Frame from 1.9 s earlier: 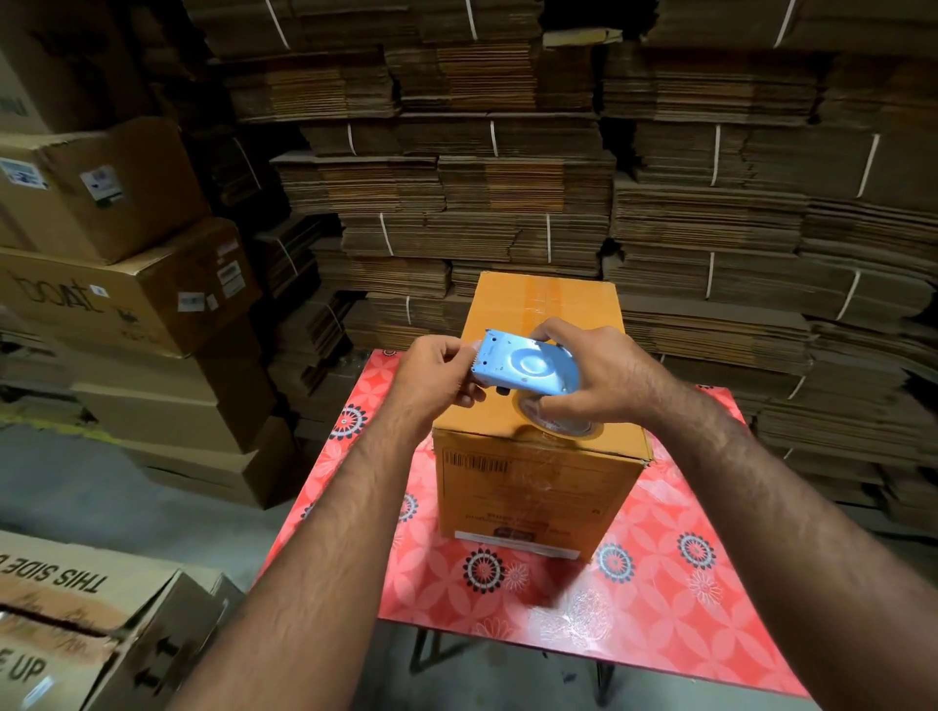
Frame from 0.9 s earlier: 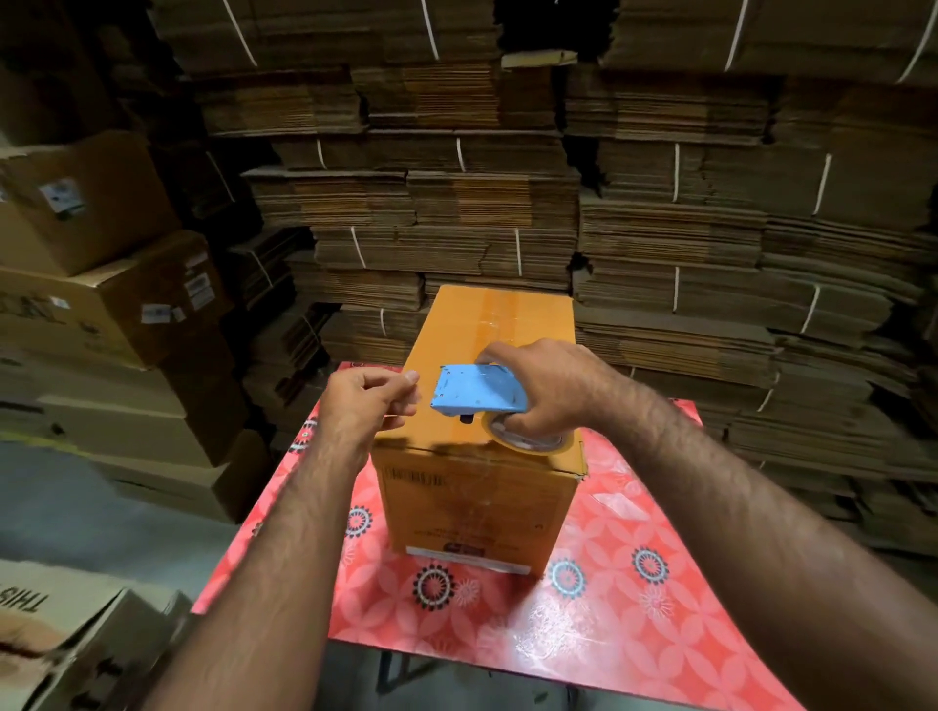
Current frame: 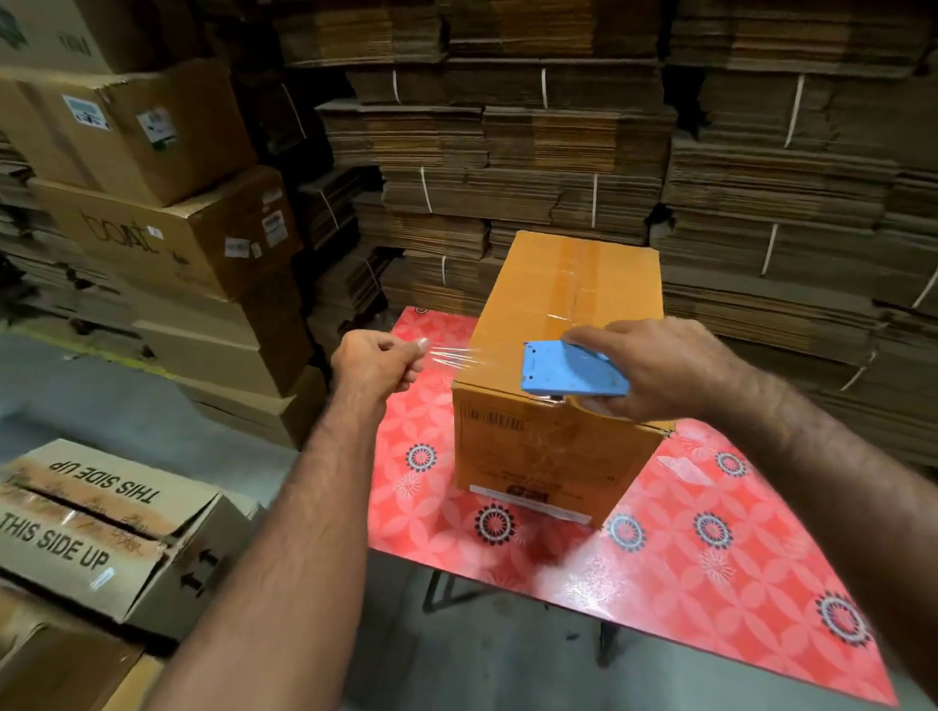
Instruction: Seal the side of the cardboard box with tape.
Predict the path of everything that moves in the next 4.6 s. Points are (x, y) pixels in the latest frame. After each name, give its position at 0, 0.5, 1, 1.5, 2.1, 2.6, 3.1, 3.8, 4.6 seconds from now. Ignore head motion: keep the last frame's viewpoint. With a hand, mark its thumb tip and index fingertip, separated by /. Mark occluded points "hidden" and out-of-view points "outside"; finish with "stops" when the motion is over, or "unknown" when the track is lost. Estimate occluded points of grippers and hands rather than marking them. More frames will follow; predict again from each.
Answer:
orange-brown cardboard box: (563, 374) (563, 374) (563, 374) (563, 374) (563, 374) (563, 374) (557, 365) (552, 363) (542, 353)
blue tape dispenser with tape roll: (583, 375) (588, 383) (577, 387) (581, 385) (580, 386) (577, 387) (574, 391) (621, 394) (626, 381)
left hand: (432, 341)/(424, 357) (446, 354)/(436, 370) (447, 365)/(438, 380) (447, 367)/(442, 383) (450, 360)/(447, 360) (451, 384)/(450, 372) (497, 407)/(514, 373) (481, 397)/(493, 364) (503, 428)/(532, 368)
right hand: (575, 395)/(558, 325) (585, 397)/(563, 339) (572, 400)/(546, 346) (578, 397)/(554, 347) (578, 400)/(555, 353) (575, 404)/(553, 358) (565, 408)/(533, 358) (606, 397)/(566, 349) (606, 388)/(565, 342)

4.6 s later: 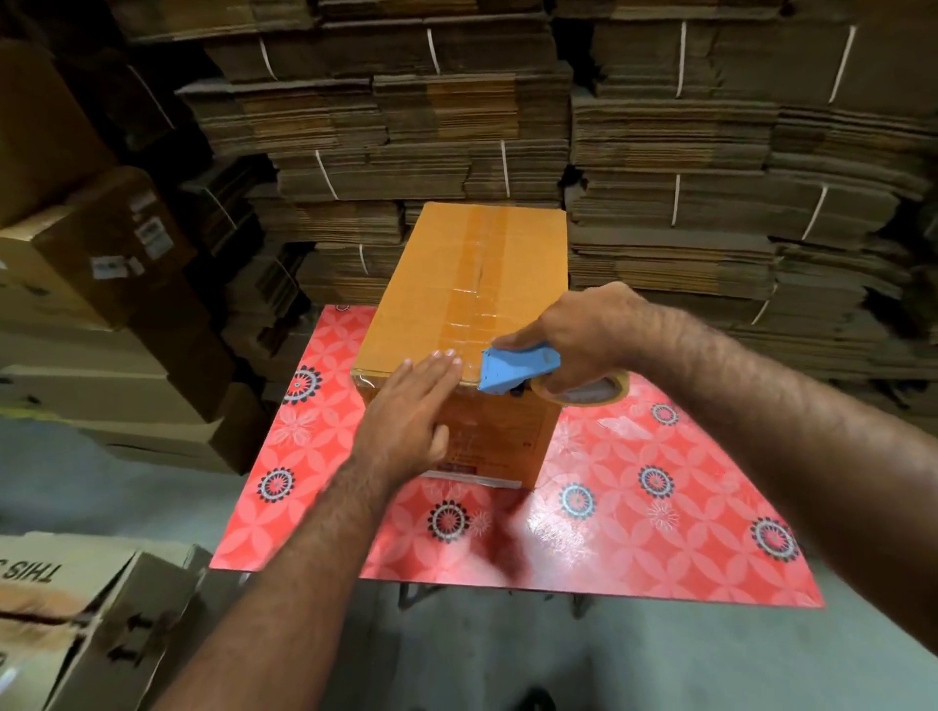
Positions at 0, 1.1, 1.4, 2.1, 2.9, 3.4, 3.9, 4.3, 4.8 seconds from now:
orange-brown cardboard box: (469, 340) (478, 340) (488, 343) (502, 349) (501, 336) (501, 334) (491, 343) (470, 331) (454, 335)
blue tape dispenser with tape roll: (542, 372) (597, 382) (649, 392) (651, 405) (609, 429) (638, 469) (629, 483) stops
left hand: (433, 432)/(455, 362) (468, 436)/(484, 361) (470, 436)/(486, 361) (553, 453)/(574, 377) (556, 438)/(566, 394) (555, 451)/(566, 391) (491, 414)/(496, 362) (473, 393)/(479, 364) (434, 380)/(439, 354)
right hand: (529, 376)/(482, 332) (580, 399)/(533, 341) (631, 408)/(590, 342) (625, 416)/(588, 358) (595, 437)/(602, 399) (607, 480)/(610, 464) (555, 353)/(548, 334) (522, 388)/(522, 357) (477, 378)/(486, 349)

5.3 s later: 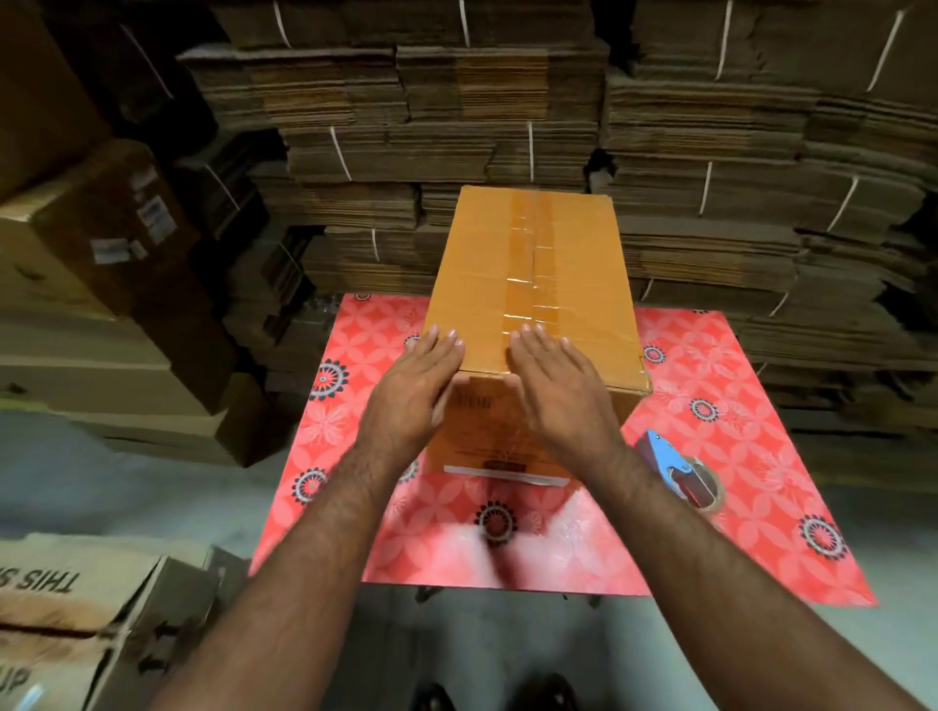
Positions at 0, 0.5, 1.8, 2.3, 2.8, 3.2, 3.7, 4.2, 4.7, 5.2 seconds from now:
orange-brown cardboard box: (528, 334) (530, 332) (550, 332) (554, 333) (537, 324) (527, 331) (517, 318) (515, 314) (527, 317) (526, 317)
left hand: (457, 379)/(456, 347) (445, 382)/(456, 347) (508, 402)/(543, 362) (549, 389)/(549, 362) (535, 383)/(518, 354) (447, 379)/(447, 344) (434, 358)/(413, 333) (402, 347)/(423, 343) (477, 402)/(419, 372) (461, 446)/(424, 364)
right hand: (513, 375)/(522, 338) (588, 376)/(603, 341) (648, 388)/(638, 334) (598, 381)/(590, 342) (586, 385)/(571, 352) (562, 381)/(548, 344) (498, 370)/(492, 338) (497, 370)/(489, 337) (501, 368)/(493, 339) (501, 367)/(489, 329)

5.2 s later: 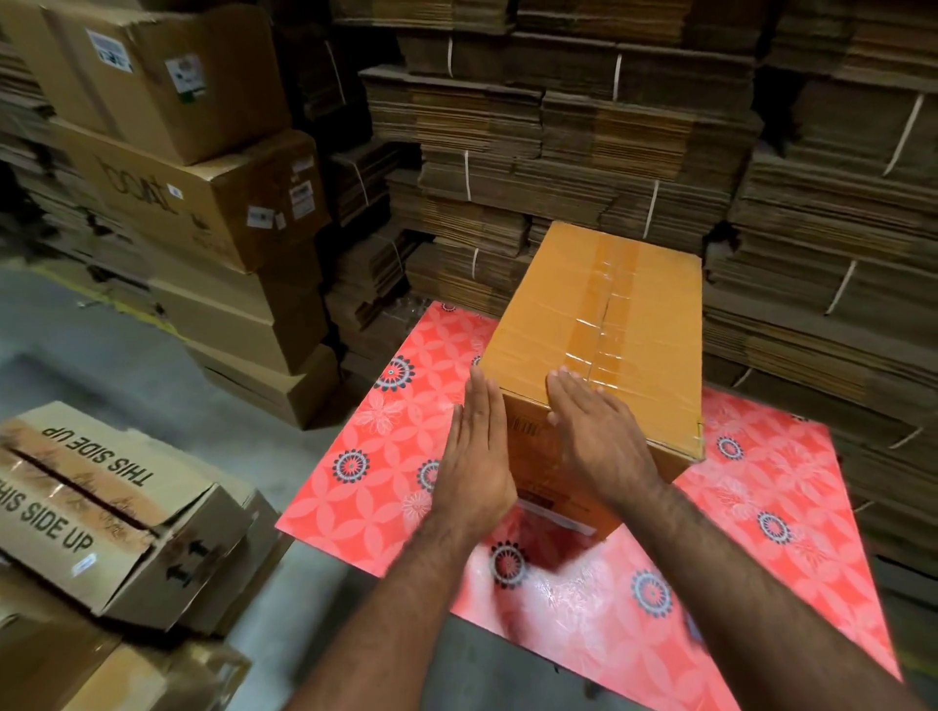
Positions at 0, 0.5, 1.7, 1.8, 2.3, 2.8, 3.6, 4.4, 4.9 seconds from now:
orange-brown cardboard box: (595, 369) (593, 373) (588, 373) (585, 375) (584, 373) (583, 372) (588, 368) (583, 369) (561, 346)
left hand: (494, 474)/(483, 385) (484, 508)/(480, 425) (460, 394)/(497, 363) (490, 389)/(503, 363) (482, 399)/(510, 374) (491, 408)/(521, 372) (493, 354)/(489, 361) (498, 299)/(455, 259) (479, 305)/(433, 280)
right hand: (556, 411)/(555, 370) (557, 409)/(554, 367) (557, 435)/(554, 368) (538, 412)/(553, 360) (638, 446)/(653, 412) (623, 435)/(638, 400) (694, 415)/(696, 412) (553, 379)/(578, 396) (548, 280)/(570, 245)

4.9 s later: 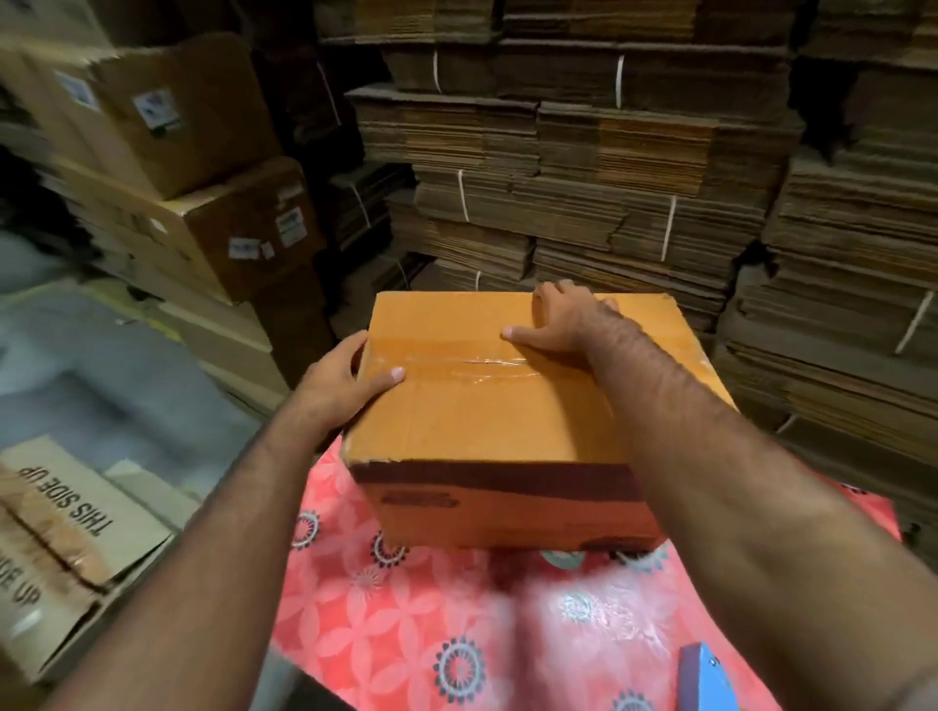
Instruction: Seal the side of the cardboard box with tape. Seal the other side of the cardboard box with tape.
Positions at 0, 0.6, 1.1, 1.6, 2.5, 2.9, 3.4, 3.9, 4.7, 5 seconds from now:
orange-brown cardboard box: (528, 410) (528, 422) (572, 474) (562, 475) (552, 462) (553, 481) (558, 488) stops
blue tape dispenser with tape roll: (706, 683) (706, 683) (706, 683) (706, 683) outside (892, 649) (542, 595) (507, 551) (515, 512) (517, 543)
left hand: (411, 371)/(369, 335) (508, 416)/(426, 401) (510, 380)/(487, 346) (466, 521)/(455, 442) (488, 601)/(473, 520) (539, 593)/(518, 537) (442, 500)/(478, 558) (435, 510)/(441, 510) (410, 441)/(416, 441) (423, 477)/(419, 481)
right hand: (506, 334)/(541, 288) (513, 313)/(573, 288) (632, 448)/(689, 461) (593, 576)/(662, 537) outside/(753, 679) (837, 708)/(920, 632) outside/(564, 552) (474, 618)/(512, 509) (483, 569)/(522, 467) (486, 617)/(495, 461)

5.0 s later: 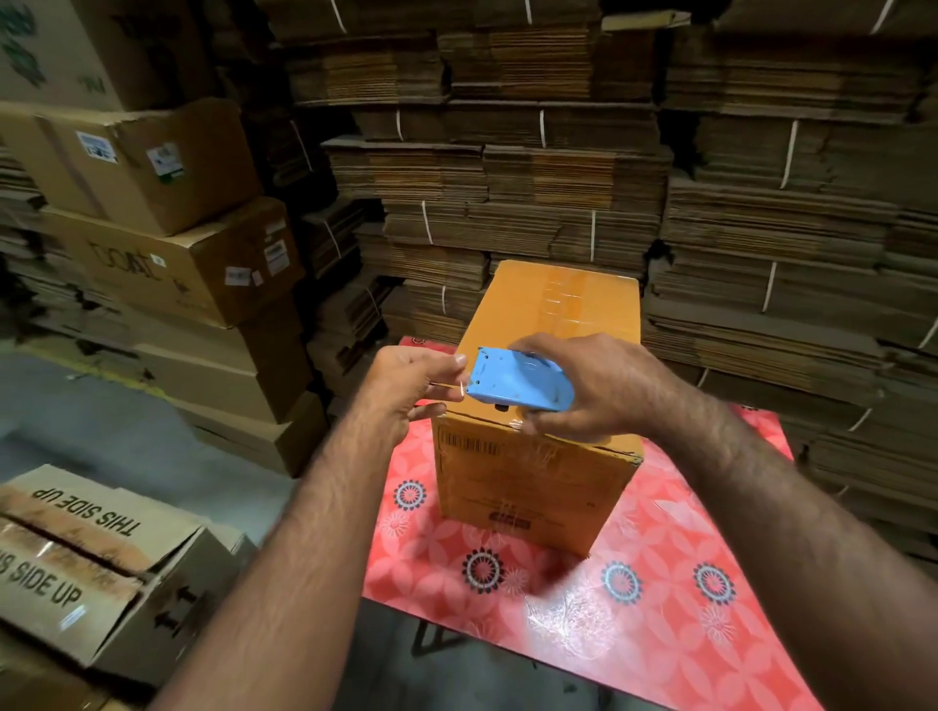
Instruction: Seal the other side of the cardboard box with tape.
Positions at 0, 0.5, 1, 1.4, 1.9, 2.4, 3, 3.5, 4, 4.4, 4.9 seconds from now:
orange-brown cardboard box: (542, 408) (542, 408) (542, 408) (542, 408) (542, 408) (542, 408) (542, 396) (542, 396) (541, 397) (522, 391) (521, 389)
blue tape dispenser with tape roll: (531, 386) (561, 427) (532, 413) (510, 403) (501, 400) (501, 402) (502, 411) (561, 411) (579, 419) (534, 409) (592, 426)
left hand: (466, 360)/(461, 367) (421, 384)/(417, 396) (418, 386)/(414, 398) (412, 386)/(408, 398) (424, 411)/(423, 412) (405, 384)/(423, 379) (439, 422)/(453, 399) (441, 443)/(449, 402) (485, 450)/(488, 409) (459, 436)/(466, 394) (458, 435)/(464, 397)
right hand: (521, 416)/(513, 332) (546, 440)/(534, 369) (529, 425)/(511, 365) (509, 421)/(494, 368) (505, 419)/(491, 373) (503, 421)/(491, 378) (503, 427)/(473, 382) (562, 428)/(521, 377) (569, 429)/(528, 386) (527, 417)/(495, 377) (586, 438)/(546, 383)

